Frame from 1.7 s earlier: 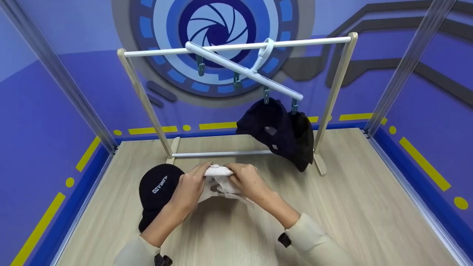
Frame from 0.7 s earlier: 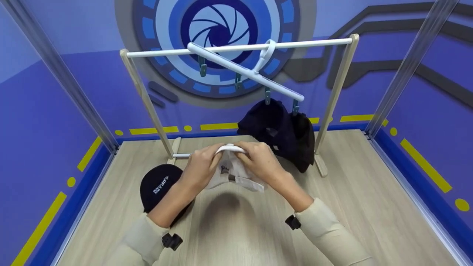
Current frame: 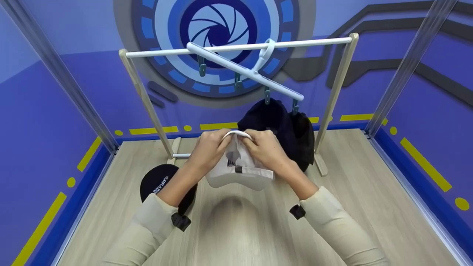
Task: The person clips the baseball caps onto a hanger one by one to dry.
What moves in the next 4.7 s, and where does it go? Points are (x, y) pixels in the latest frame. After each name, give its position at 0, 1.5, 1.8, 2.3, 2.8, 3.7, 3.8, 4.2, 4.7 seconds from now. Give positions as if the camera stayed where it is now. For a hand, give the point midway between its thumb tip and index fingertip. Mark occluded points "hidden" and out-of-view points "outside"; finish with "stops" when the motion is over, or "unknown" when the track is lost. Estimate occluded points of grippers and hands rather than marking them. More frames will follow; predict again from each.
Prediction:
white baseball cap: (237, 161) (238, 136) (236, 135) (239, 136) (242, 132) (243, 130) (243, 129) (240, 123) (239, 105)
light blue clip hanger: (248, 72) (248, 72) (248, 72) (249, 73) (251, 76) (252, 77) (252, 76) (260, 72) (260, 72)
left hand: (236, 139) (243, 102) (238, 83) (246, 83) (249, 83) (248, 91) (246, 93) (237, 106) (225, 138)
right hand: (245, 143) (249, 116) (248, 115) (251, 116) (253, 110) (255, 113) (256, 112) (258, 114) (235, 150)

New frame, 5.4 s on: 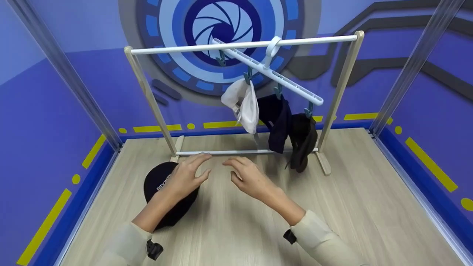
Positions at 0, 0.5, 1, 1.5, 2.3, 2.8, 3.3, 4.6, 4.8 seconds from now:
left hand: (214, 165) (216, 173) (216, 181) (215, 190) (207, 196) (198, 198) (192, 201) (179, 203) (180, 204)
right hand: (230, 170) (232, 174) (230, 179) (230, 182) (225, 189) (218, 192) (210, 196) (189, 198) (188, 194)

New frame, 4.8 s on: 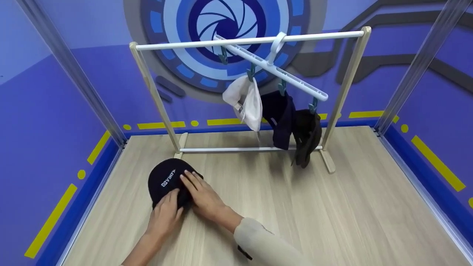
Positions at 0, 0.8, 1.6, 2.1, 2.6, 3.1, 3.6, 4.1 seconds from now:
black baseball cap with white lettering: (171, 183) (174, 182) (189, 172) (199, 166) (210, 165) (219, 157) (225, 146) (230, 143)
left hand: (183, 200) (183, 192) (181, 169) (190, 159) (203, 155) (209, 140) (218, 127) (223, 119)
right hand: (191, 191) (191, 176) (199, 163) (206, 156) (216, 150) (224, 144) (232, 130) (238, 121)

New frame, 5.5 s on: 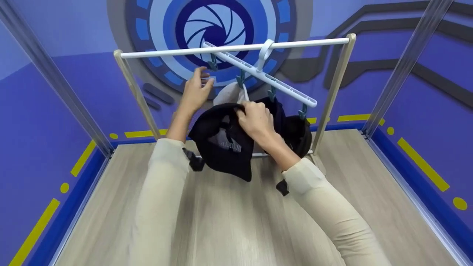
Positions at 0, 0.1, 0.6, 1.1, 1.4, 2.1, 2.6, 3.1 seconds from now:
black baseball cap with white lettering: (224, 142) (225, 143) (231, 144) (231, 148) (231, 150) (229, 150) (230, 150) (234, 155)
left hand: (215, 77) (212, 74) (219, 65) (217, 72) (221, 79) (224, 98) (224, 95) (221, 93)
right hand: (240, 112) (240, 113) (244, 117) (244, 121) (245, 123) (246, 122) (241, 116) (239, 120)

